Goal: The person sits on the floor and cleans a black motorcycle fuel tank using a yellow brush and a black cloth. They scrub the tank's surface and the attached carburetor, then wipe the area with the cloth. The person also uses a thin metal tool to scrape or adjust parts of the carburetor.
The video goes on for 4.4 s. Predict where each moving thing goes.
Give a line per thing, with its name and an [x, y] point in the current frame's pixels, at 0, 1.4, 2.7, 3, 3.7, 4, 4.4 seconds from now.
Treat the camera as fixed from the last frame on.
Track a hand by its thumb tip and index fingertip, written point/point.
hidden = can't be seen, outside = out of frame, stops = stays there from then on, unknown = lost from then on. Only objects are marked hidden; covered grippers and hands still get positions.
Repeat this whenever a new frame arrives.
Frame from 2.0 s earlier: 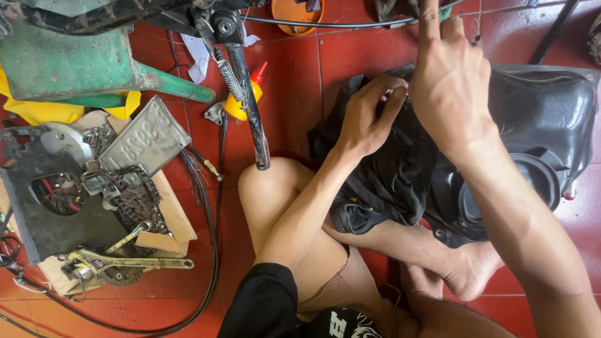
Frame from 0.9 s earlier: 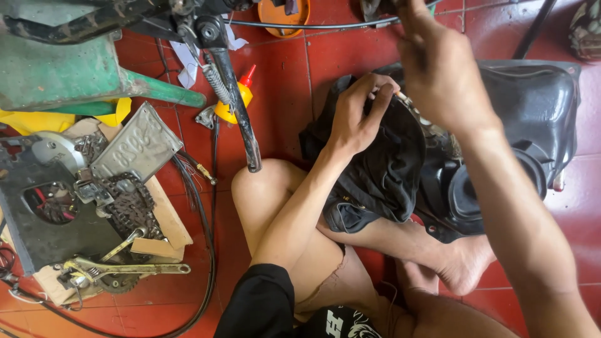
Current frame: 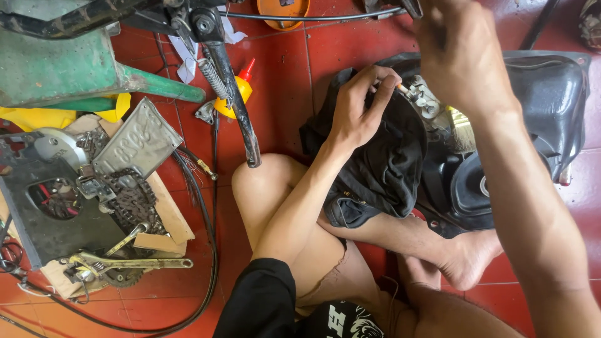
thin metal tool with wooden handle: [413, 8] [425, 12] [416, 19] [414, 18] [409, 17] [415, 24] [418, 25]
right hand: [424, 31]/[411, 3] [415, 19]/[408, 8] [422, 40]/[414, 21] [418, 44]/[407, 7] [418, 40]/[411, 32] [412, 43]/[399, 23] [413, 44]/[402, 29]

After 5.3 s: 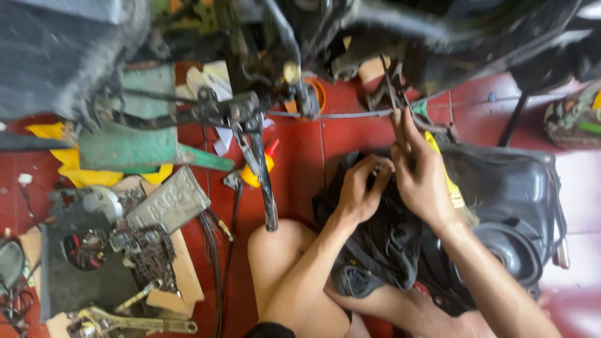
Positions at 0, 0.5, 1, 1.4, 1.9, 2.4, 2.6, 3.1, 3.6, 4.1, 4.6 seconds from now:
thin metal tool with wooden handle: [395, 109] [391, 118] [394, 114] [395, 105] [386, 108] [389, 111] [391, 114] [393, 115] [388, 115] [389, 115] [384, 115]

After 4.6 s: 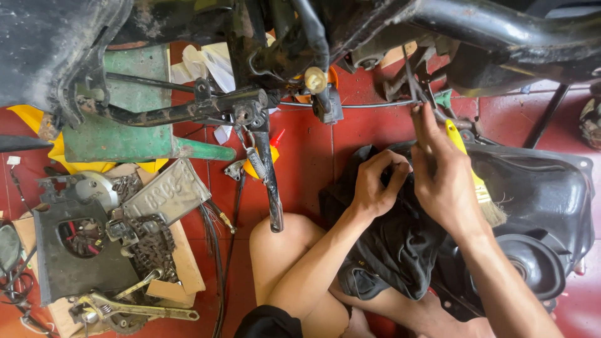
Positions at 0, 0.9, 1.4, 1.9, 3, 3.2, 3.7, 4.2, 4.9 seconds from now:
thin metal tool with wooden handle: [416, 108] [418, 93] [423, 92] [434, 109] [421, 103] [417, 103] [423, 101] stops
right hand: [420, 153]/[427, 101] [418, 138]/[425, 88] [417, 135]/[425, 85] [434, 155]/[443, 104] [423, 148]/[430, 97] [426, 146]/[433, 95] [429, 144]/[435, 94] [424, 145]/[436, 94] [424, 142]/[434, 97]

